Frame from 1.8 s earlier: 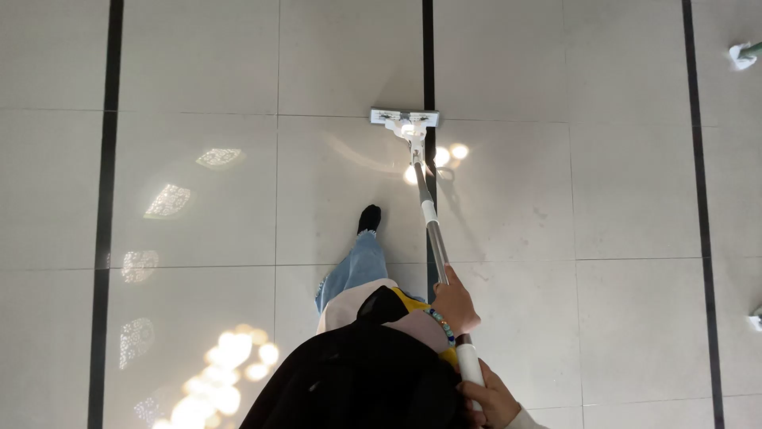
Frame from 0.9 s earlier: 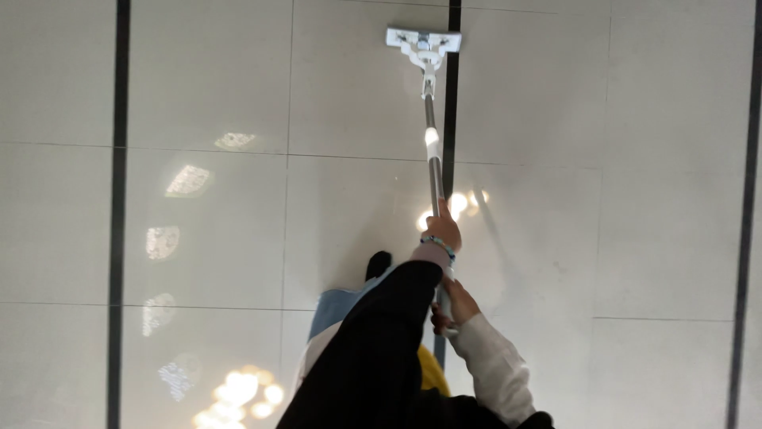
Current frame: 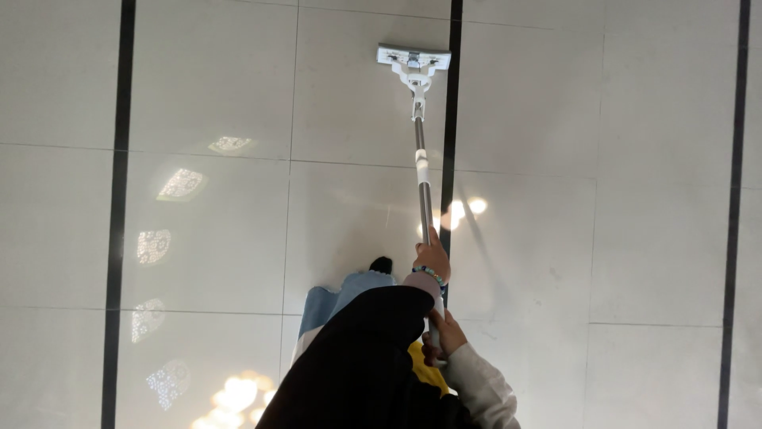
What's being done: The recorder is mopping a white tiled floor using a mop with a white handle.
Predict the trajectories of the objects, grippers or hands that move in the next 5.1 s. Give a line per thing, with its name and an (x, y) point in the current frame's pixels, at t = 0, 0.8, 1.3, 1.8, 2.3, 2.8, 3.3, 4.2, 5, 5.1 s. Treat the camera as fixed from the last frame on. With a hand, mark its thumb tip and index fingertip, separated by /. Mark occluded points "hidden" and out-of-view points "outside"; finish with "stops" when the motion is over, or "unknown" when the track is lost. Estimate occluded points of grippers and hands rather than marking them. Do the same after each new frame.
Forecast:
white and gray flat mop: (423, 169) (422, 220) (423, 205) (411, 191) (406, 199) (400, 156) (403, 148) (401, 211) (396, 192) (397, 190)
left hand: (442, 265)/(425, 226) (460, 324)/(449, 299) (453, 293)/(441, 267) (434, 274)/(418, 241) (425, 273)/(408, 245) (416, 230)/(402, 198) (421, 227)/(405, 192) (441, 288)/(419, 251) (437, 273)/(424, 248) (435, 267)/(417, 238)
right hand: (432, 308)/(428, 313) (456, 384)/(457, 378) (443, 366)/(443, 351) (420, 353)/(421, 336) (412, 338)/(424, 312) (405, 273)/(420, 251) (406, 269)/(424, 240) (424, 362)/(442, 316) (428, 343)/(443, 295) (424, 343)/(438, 294)

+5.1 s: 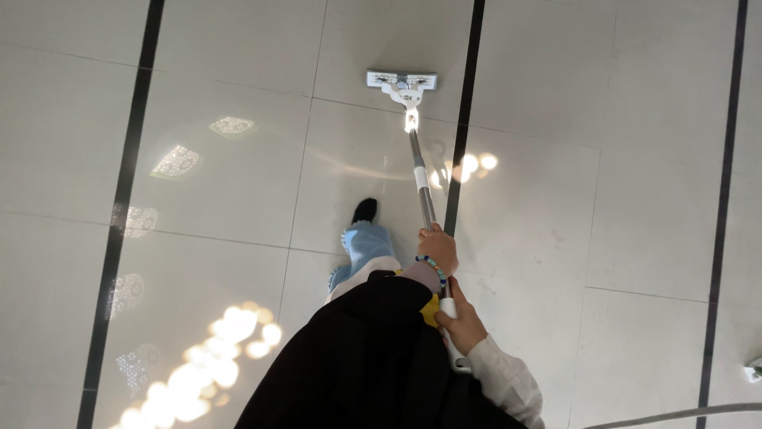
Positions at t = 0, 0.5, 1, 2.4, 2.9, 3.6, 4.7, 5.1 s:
white and gray flat mop: (420, 178) (419, 162) (410, 139) (405, 184) (403, 193) (398, 183) (400, 206) (403, 202)
left hand: (446, 254)/(431, 226) (434, 243)/(423, 212) (427, 215)/(416, 193) (427, 262)/(415, 229) (419, 276)/(401, 240) (410, 265)/(397, 229) (415, 287)/(410, 263) (417, 284)/(409, 248)
right hand: (438, 315)/(452, 273) (424, 307)/(444, 262) (414, 262)/(430, 221) (425, 325)/(438, 280) (407, 340)/(425, 291) (399, 320)/(417, 280) (407, 339)/(422, 305) (409, 341)/(422, 305)

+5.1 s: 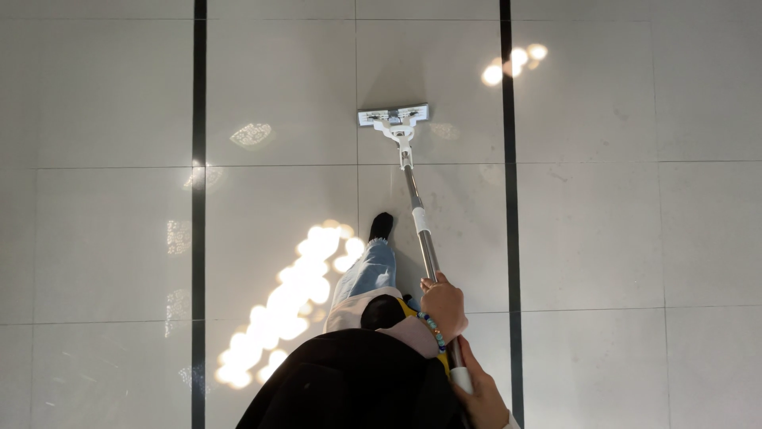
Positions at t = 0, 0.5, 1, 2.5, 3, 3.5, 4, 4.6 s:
white and gray flat mop: (420, 219) (410, 191) (413, 206) (418, 241) (416, 215) (415, 225) (411, 246) (417, 255)
left hand: (453, 314)/(436, 272) (440, 276)/(420, 239) (439, 280)/(426, 263) (442, 316)/(442, 306) (435, 276)/(417, 244) (439, 298)/(416, 255) (438, 305)/(428, 289) (435, 316)/(417, 278)
right hand: (454, 382)/(463, 336) (437, 338)/(447, 293) (435, 358)/(447, 309) (441, 398)/(454, 350) (428, 375)/(443, 323) (430, 384)/(445, 334) (429, 401)/(444, 353) (423, 406)/(436, 361)

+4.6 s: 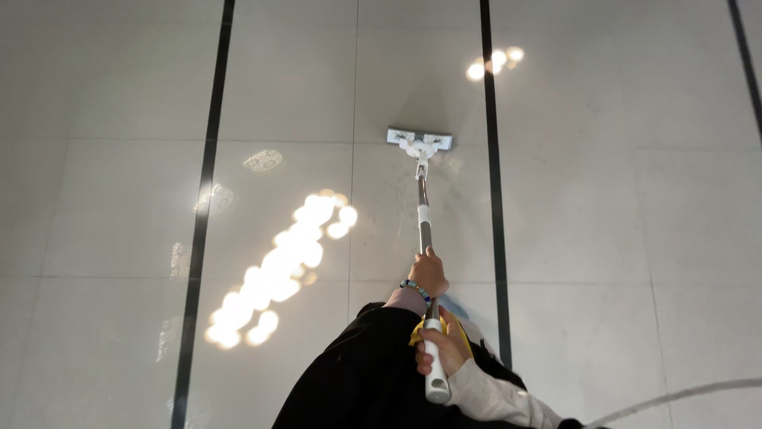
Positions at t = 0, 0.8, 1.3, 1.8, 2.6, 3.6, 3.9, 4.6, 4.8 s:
white and gray flat mop: (424, 214) (426, 216) (426, 205) (423, 151) (426, 199) (439, 185) (439, 173) (434, 162) (436, 169)
left hand: (437, 279)/(423, 246) (440, 287)/(425, 251) (439, 284)/(424, 246) (443, 233)/(419, 201) (426, 298)/(413, 261) (455, 303)/(438, 265) (454, 299)/(437, 261) (457, 295)/(434, 250) (446, 295)/(430, 256)
right hand: (423, 331)/(437, 305) (417, 338)/(437, 309) (422, 333)/(441, 304) (421, 263)/(436, 244) (447, 282)/(450, 271) (435, 241)/(444, 232) (439, 233)/(443, 226) (432, 220)/(447, 200) (430, 222)/(445, 206)

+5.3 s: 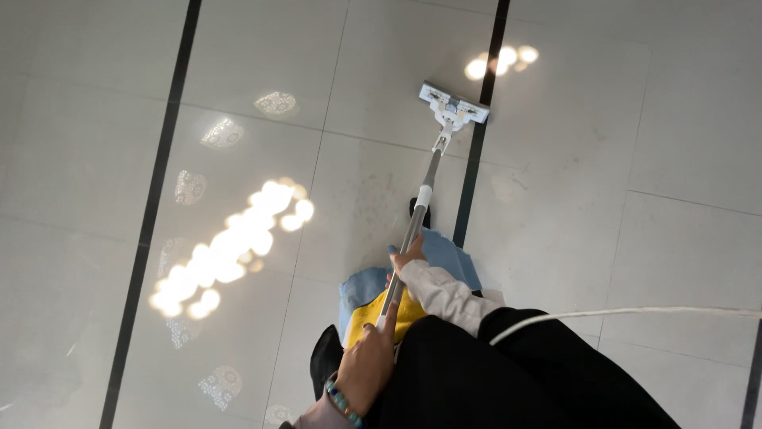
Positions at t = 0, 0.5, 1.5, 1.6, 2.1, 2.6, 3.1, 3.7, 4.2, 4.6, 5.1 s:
white and gray flat mop: (424, 197) (418, 211) (460, 153) (460, 148) (453, 162) (446, 196) (415, 213) (432, 138) (433, 140) (429, 161) (435, 166)
left hand: (383, 346)/(387, 301) (365, 368)/(384, 321) (441, 297)/(437, 258) (446, 292)/(438, 251) (425, 300)/(428, 262) (397, 340)/(407, 294) (367, 375)/(379, 342) (444, 278)/(421, 233) (445, 248)/(419, 212) (431, 268)/(410, 234) (445, 254)/(421, 239)
right hand: (392, 252)/(418, 233) (388, 276)/(408, 258) (438, 219)/(461, 202) (439, 213)/(458, 198) (432, 214)/(446, 212) (413, 248)/(428, 242) (382, 284)/(402, 268) (421, 206)/(441, 184) (419, 207)/(431, 188) (417, 224)/(433, 207) (421, 216)/(427, 210)

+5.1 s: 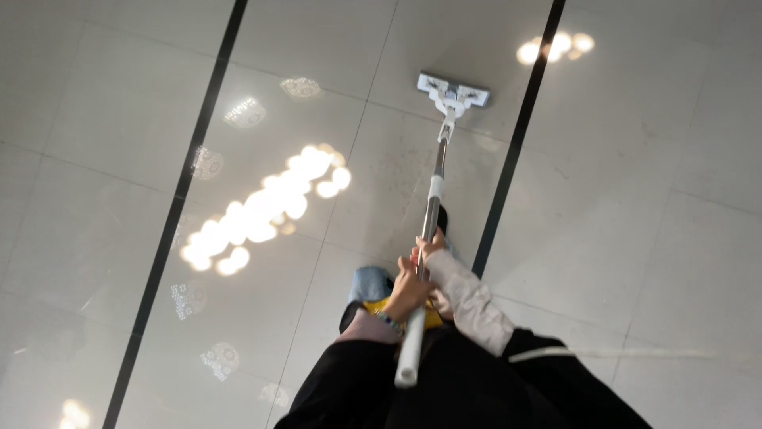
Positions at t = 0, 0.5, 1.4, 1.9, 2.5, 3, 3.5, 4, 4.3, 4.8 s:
white and gray flat mop: (436, 188) (445, 248) (440, 213) (433, 220) (445, 205) (448, 188) (450, 210) (450, 222) (442, 239) (440, 235)
left hand: (435, 283)/(413, 263) outside (428, 330)/(418, 308) (428, 321)/(427, 309) (449, 310)/(429, 282) (439, 297)/(422, 271) (427, 319)/(420, 288) (440, 341)/(423, 301) (431, 350)/(418, 317) (434, 366)/(419, 326)
right hand: (418, 236)/(425, 230) (434, 274)/(436, 278) (430, 242)/(433, 246) (422, 266)/(424, 257) (434, 252)/(442, 240) (433, 234)/(443, 223) (428, 254)/(452, 241) (430, 266)/(448, 252) (425, 286)/(444, 267) (432, 278)/(445, 264)

